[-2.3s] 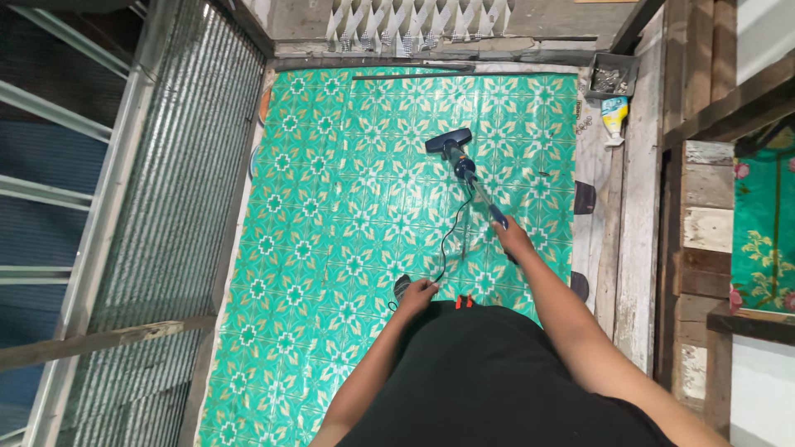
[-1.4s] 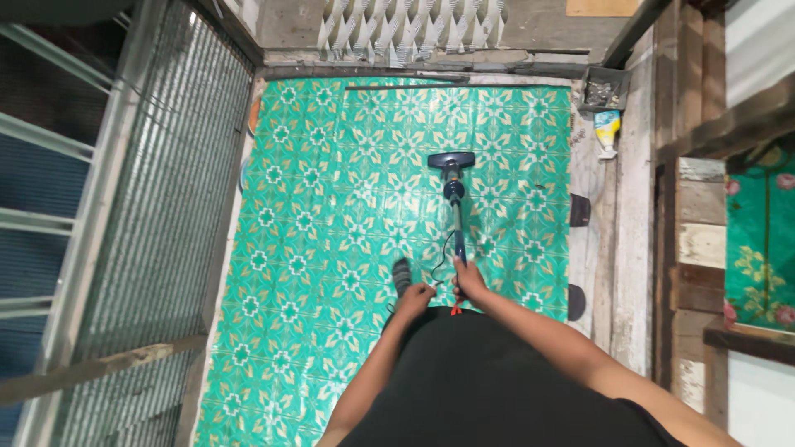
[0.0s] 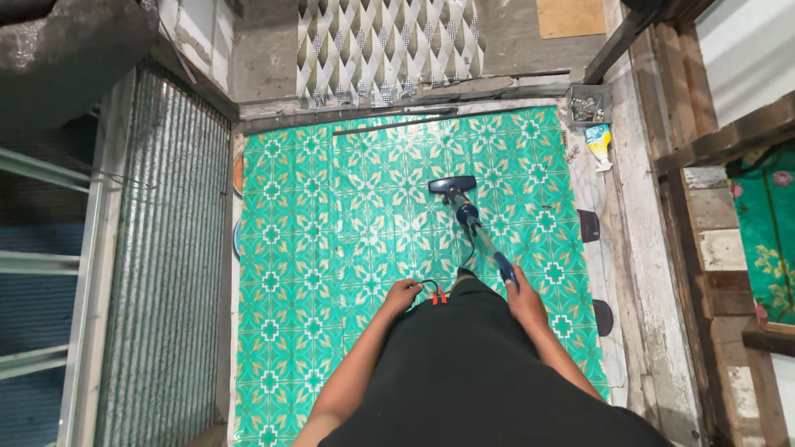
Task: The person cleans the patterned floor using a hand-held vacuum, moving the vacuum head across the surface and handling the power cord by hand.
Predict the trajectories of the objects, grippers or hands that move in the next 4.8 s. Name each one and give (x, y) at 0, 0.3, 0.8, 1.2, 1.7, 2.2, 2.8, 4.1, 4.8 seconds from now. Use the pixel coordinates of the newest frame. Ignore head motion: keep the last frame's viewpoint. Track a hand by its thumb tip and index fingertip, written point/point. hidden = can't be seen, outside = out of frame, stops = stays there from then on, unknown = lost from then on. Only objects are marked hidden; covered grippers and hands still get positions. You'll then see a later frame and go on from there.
dark blue stick vacuum: (467, 215) (462, 174) (461, 174) (469, 222) (460, 156) (467, 193) (477, 208) (481, 220) (448, 154)
black power cord: (462, 263) (447, 239) (437, 245) (456, 277) (439, 232) (452, 263) (468, 260) (475, 266) (435, 230)
right hand: (507, 282)/(514, 262) (497, 210)/(503, 197) (489, 215)/(496, 202) (501, 300)/(510, 280) (491, 195)/(499, 179) (507, 256)/(515, 241) (524, 268)/(530, 252) (542, 301)/(549, 284) (477, 198)/(479, 198)

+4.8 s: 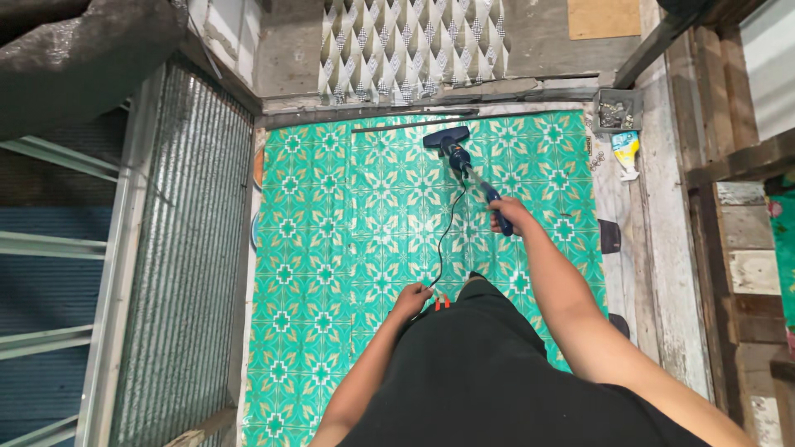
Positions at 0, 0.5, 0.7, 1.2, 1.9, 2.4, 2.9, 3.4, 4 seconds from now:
dark blue stick vacuum: (460, 159) (475, 186) (492, 211) (503, 212) (513, 168) (513, 236) (519, 197) (534, 140) (547, 209)
black power cord: (442, 236) (454, 257) (463, 277) (475, 264) (472, 238) (487, 281) (490, 259) (486, 215) (528, 263)
left hand: (435, 287)/(427, 298) (439, 297)/(430, 306) (436, 303)/(429, 311) (440, 295)/(435, 303) (439, 289)/(438, 290) (444, 298)/(443, 300) (452, 288)/(448, 293) (458, 269)/(450, 267) (483, 252)/(480, 257)
right hand: (487, 206)/(490, 206) (501, 246)/(506, 249) (510, 283)/(518, 284) (510, 288)/(524, 271) (537, 217)/(552, 199) (539, 330)/(554, 312) (534, 272)/(553, 254) (552, 187)/(562, 178) (583, 285)/(596, 281)

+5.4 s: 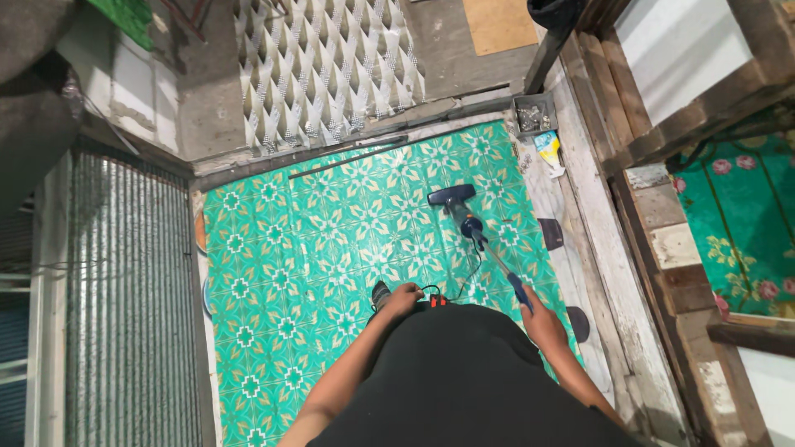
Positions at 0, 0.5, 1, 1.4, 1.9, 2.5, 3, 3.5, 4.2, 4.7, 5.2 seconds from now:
dark blue stick vacuum: (471, 227) (465, 206) (454, 170) (467, 215) (468, 272) (460, 188) (472, 202) (473, 271) (484, 180) (516, 163) (547, 232)
black power cord: (462, 288) (452, 267) (429, 237) (456, 278) (449, 315) (423, 250) (436, 272) (444, 315) (441, 258) (480, 243) (535, 285)
left hand: (426, 290)/(424, 294) (425, 286)/(423, 290) (411, 287)/(408, 290) (426, 295)/(425, 300) (412, 322)/(413, 327) (406, 302)/(406, 305) (409, 317)/(412, 315) (406, 332)/(408, 333) (412, 318)/(412, 310) (457, 295)/(455, 295) (483, 282)/(479, 284)
right hand: (522, 307)/(527, 283) (504, 273)/(510, 252) (493, 213)/(498, 194) (520, 278)/(525, 256) (507, 342)/(504, 344) (470, 229)/(473, 236) (506, 257)/(522, 260) (496, 356)/(502, 356) (474, 201)/(473, 214) (550, 204)/(561, 187) (596, 317)/(601, 297)

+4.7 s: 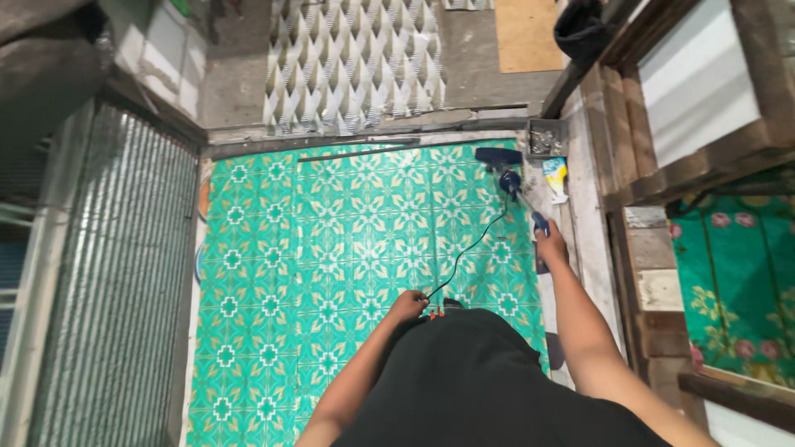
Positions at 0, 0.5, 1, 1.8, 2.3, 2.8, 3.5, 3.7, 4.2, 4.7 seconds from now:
dark blue stick vacuum: (509, 183) (528, 254) (525, 198) (530, 228) (536, 245) (522, 179) (538, 256) (540, 263) (525, 184) (526, 187)
black power cord: (462, 253) (508, 302) (461, 269) (502, 286) (489, 289) (483, 247) (484, 296) (487, 298) (486, 256) (485, 259)
left hand: (431, 300)/(430, 300) (458, 291)/(455, 293) (452, 276)/(449, 277) (468, 284)/(464, 284) (474, 283)/(470, 283) (460, 291)/(455, 292) (468, 294)/(463, 299) (472, 293)/(466, 296) (464, 300)/(458, 300) (462, 302)/(457, 304)
right hand: (535, 227)/(549, 212) (560, 343)/(569, 325) (546, 249)/(556, 237) (569, 316)/(577, 303) (579, 345)/(588, 327) (548, 240)/(555, 228) (588, 363)/(593, 348) (581, 364)/(590, 346) (550, 227)/(559, 218) (559, 241)/(567, 227)

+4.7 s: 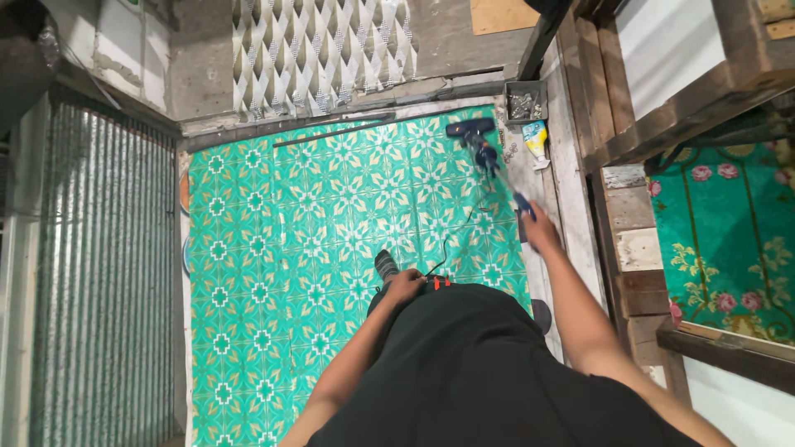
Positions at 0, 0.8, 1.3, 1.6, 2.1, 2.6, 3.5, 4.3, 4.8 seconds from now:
dark blue stick vacuum: (486, 156) (494, 188) (484, 142) (490, 177) (509, 218) (472, 148) (482, 219) (443, 152) (475, 226)
black power cord: (448, 233) (458, 259) (447, 219) (448, 253) (487, 282) (442, 225) (446, 268) (426, 228) (440, 271)
right hand: (521, 209)/(530, 195) (528, 259)/(537, 245) (508, 198)/(517, 179) (529, 265)/(536, 234) (592, 324)/(591, 285) (508, 197)/(511, 179) (544, 309)/(550, 292) (466, 206)/(474, 191) (540, 307)/(541, 285)

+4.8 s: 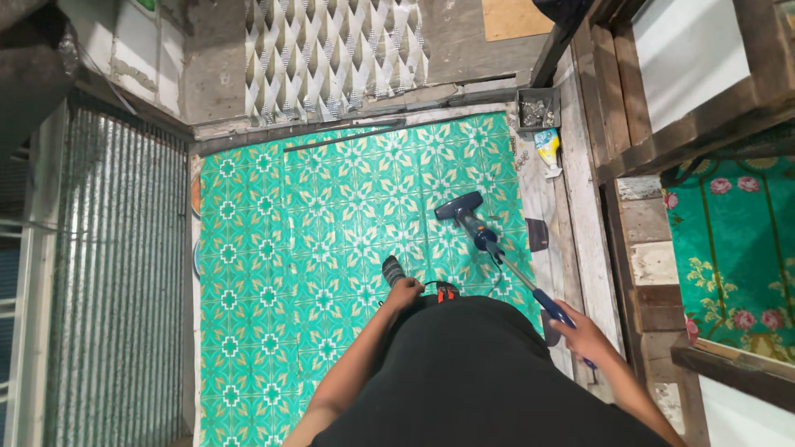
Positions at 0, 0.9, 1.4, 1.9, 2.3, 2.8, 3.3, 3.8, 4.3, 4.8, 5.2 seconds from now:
dark blue stick vacuum: (486, 240) (430, 165) (422, 216) (401, 284) (410, 250) (419, 185) (391, 258) (368, 269) (358, 178) (357, 206) (354, 267)
black power cord: (450, 284) (416, 230) (425, 260) (423, 336) (421, 313) (457, 261) (431, 312) (413, 313) (410, 218) (405, 241) (373, 306)
left hand: (429, 282)/(425, 289) (441, 260)/(432, 256) (419, 304)/(416, 296) (381, 367)/(378, 387) (410, 320)/(406, 335) (420, 246)/(412, 259) (387, 366)/(381, 371) (364, 359)/(367, 381) (358, 235)/(364, 262) (345, 279)/(351, 308) (340, 364)/(348, 391)
right hand: (553, 324)/(553, 301) (427, 225)/(428, 231) (421, 291)/(428, 298) (470, 312)/(456, 295) (485, 305)/(482, 283) (511, 294)/(514, 274) (487, 304)/(485, 286) (464, 298)/(461, 280) (449, 231)/(448, 227) (442, 252)/(442, 247) (383, 310)/(381, 311)

